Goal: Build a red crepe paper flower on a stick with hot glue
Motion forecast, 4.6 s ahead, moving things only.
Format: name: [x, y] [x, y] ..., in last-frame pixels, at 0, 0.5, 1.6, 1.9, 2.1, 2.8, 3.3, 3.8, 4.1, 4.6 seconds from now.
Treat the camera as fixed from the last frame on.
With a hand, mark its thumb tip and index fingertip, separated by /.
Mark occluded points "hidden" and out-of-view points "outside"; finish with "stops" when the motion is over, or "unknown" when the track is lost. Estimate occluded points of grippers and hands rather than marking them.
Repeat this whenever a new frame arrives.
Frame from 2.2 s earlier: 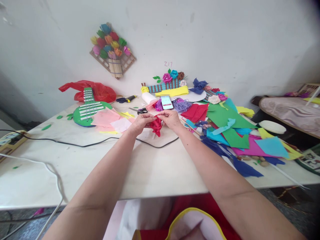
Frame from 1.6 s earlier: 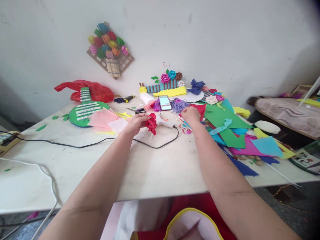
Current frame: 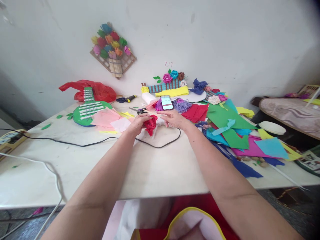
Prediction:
right hand: [159, 117]/[154, 113] [158, 118]/[153, 115] [158, 119]/[152, 116] [157, 118]/[152, 116] [156, 118]/[152, 118] [157, 118]/[154, 120] [156, 118]/[153, 119] [156, 118]/[154, 121] [156, 118]/[153, 121] [158, 118]/[152, 118]

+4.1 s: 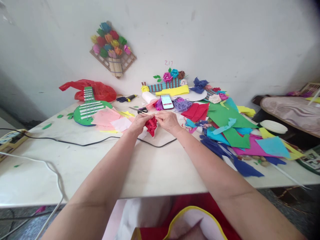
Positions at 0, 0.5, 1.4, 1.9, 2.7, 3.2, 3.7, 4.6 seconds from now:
left hand: [157, 115]/[153, 122] [156, 116]/[154, 120] [153, 115]/[151, 118] [153, 111]/[151, 116] [155, 113]/[152, 119] [155, 115]/[153, 118] [153, 115]/[152, 117] [147, 116]/[149, 115]

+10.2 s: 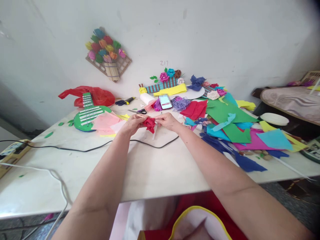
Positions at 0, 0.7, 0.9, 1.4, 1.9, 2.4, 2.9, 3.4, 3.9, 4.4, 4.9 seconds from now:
red crepe paper flower: [150, 124] [149, 123] [149, 124] [149, 124] [150, 123] [151, 121] [151, 121] [148, 120] stops
thin wooden stick: [153, 119] [153, 118] [154, 118] [154, 118] hidden hidden hidden [156, 117] [164, 113] hidden hidden
left hand: [148, 118]/[149, 119] [147, 115]/[148, 117] [148, 115]/[148, 118] [149, 117]/[148, 118] [148, 117]/[148, 117] [148, 119]/[149, 117] [150, 120]/[150, 117] [146, 118]/[146, 114] stops
right hand: [155, 121]/[150, 121] [155, 119]/[150, 119] [155, 120]/[151, 120] [156, 119]/[152, 120] [156, 119]/[152, 120] [157, 117]/[153, 118] [156, 117]/[154, 118] [158, 117]/[157, 118] [167, 114]/[166, 114] [178, 120]/[179, 119] [168, 118]/[169, 118]

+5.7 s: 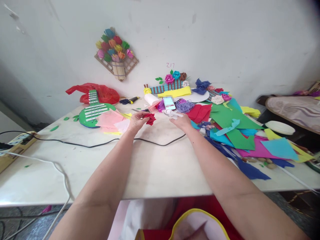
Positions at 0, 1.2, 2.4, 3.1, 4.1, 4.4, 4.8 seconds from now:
red crepe paper flower: [150, 119] [150, 117] [151, 118] [151, 119] [151, 118] [147, 115] [146, 113]
white hot glue gun: [171, 114] [173, 111] [171, 111] [170, 111] [178, 105] [179, 107] [167, 115]
left hand: [150, 118]/[150, 114] [149, 118]/[151, 114] [149, 119]/[151, 114] [149, 118]/[151, 114] [150, 117]/[151, 113] [146, 113]/[145, 112] [143, 112]/[141, 111]
right hand: [171, 119]/[172, 117] [167, 120]/[171, 121] [167, 119]/[171, 120] [167, 119]/[171, 120] [170, 113]/[173, 117] [173, 112]/[176, 112] [170, 120]/[169, 113]

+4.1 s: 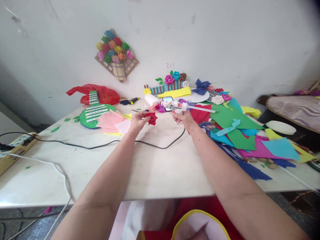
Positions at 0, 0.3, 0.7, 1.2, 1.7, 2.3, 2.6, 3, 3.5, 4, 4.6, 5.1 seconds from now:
red crepe paper flower: [151, 119] [148, 116] [146, 114] [150, 116] [151, 116] [152, 116] [155, 116] [158, 119] [158, 121] [157, 118] [154, 116] [151, 114]
white hot glue gun: [178, 106] [179, 108] [167, 115] [162, 123] [159, 126] stops
left hand: [151, 117]/[151, 114] [146, 114]/[145, 112] [143, 112]/[142, 111] [149, 114]/[146, 113] [149, 114]/[147, 112] [150, 114]/[150, 112] [152, 116]/[151, 112] [156, 119]/[154, 113] [158, 122]/[159, 118] [155, 119]/[155, 116] [152, 117]/[154, 115] [149, 116]/[153, 115]
right hand: [170, 113]/[174, 117] [173, 112]/[176, 113] [170, 121]/[170, 114] [165, 127]/[163, 120] [164, 122]/[164, 119] [159, 120]/[159, 123] [162, 119]/[163, 122] [164, 117]/[165, 119] [163, 116]/[164, 118] [164, 115]/[163, 115] [161, 126]/[153, 119] [158, 116]/[161, 120]

